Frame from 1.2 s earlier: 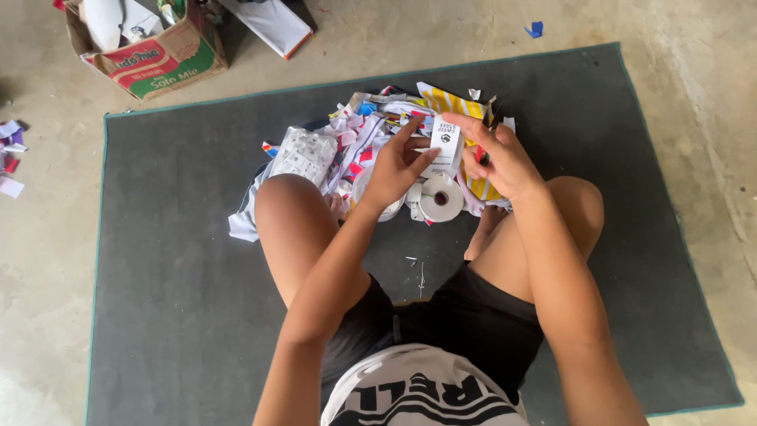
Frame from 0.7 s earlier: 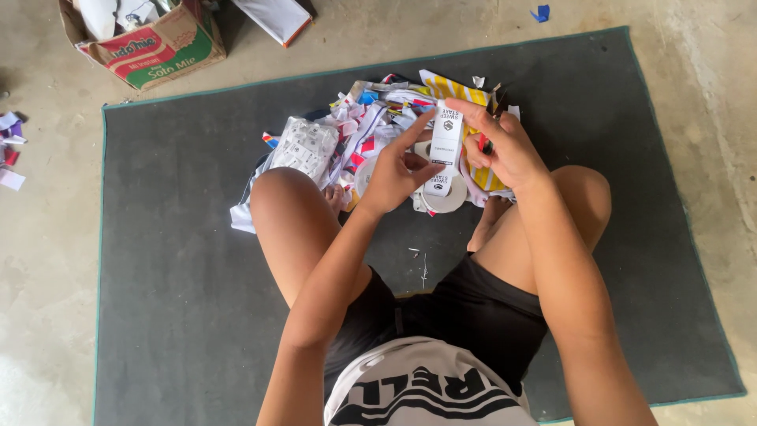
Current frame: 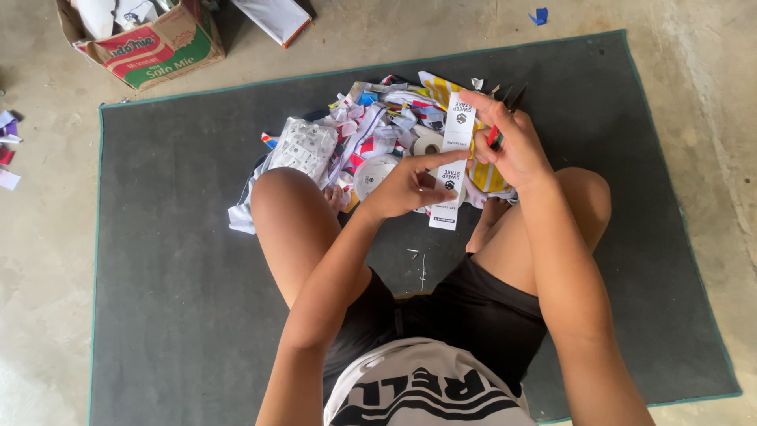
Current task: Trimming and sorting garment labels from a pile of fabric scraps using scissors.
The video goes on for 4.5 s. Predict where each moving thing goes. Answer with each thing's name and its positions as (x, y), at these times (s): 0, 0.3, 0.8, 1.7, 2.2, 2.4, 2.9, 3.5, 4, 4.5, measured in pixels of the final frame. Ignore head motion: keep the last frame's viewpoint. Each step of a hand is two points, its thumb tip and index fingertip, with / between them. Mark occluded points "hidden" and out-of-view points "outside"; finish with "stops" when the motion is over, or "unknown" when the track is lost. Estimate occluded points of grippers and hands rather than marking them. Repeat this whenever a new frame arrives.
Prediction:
white printed label strip: (452, 161) (452, 169) (456, 162) (450, 176) (441, 179) stops
red-handled snip scissors: (499, 122) (498, 123) (499, 131) (493, 139) (472, 147) (467, 151) stops
left hand: (452, 196)/(469, 155) (454, 205)/(472, 156) (456, 195)/(472, 150) (455, 173)/(464, 122) (440, 180)/(447, 133) (446, 183)/(458, 133) stops
right hand: (502, 101)/(463, 92) (503, 102)/(461, 97) (500, 109)/(463, 106) (506, 108)/(494, 160) (486, 120)/(494, 154) (476, 128)/(486, 163) stops

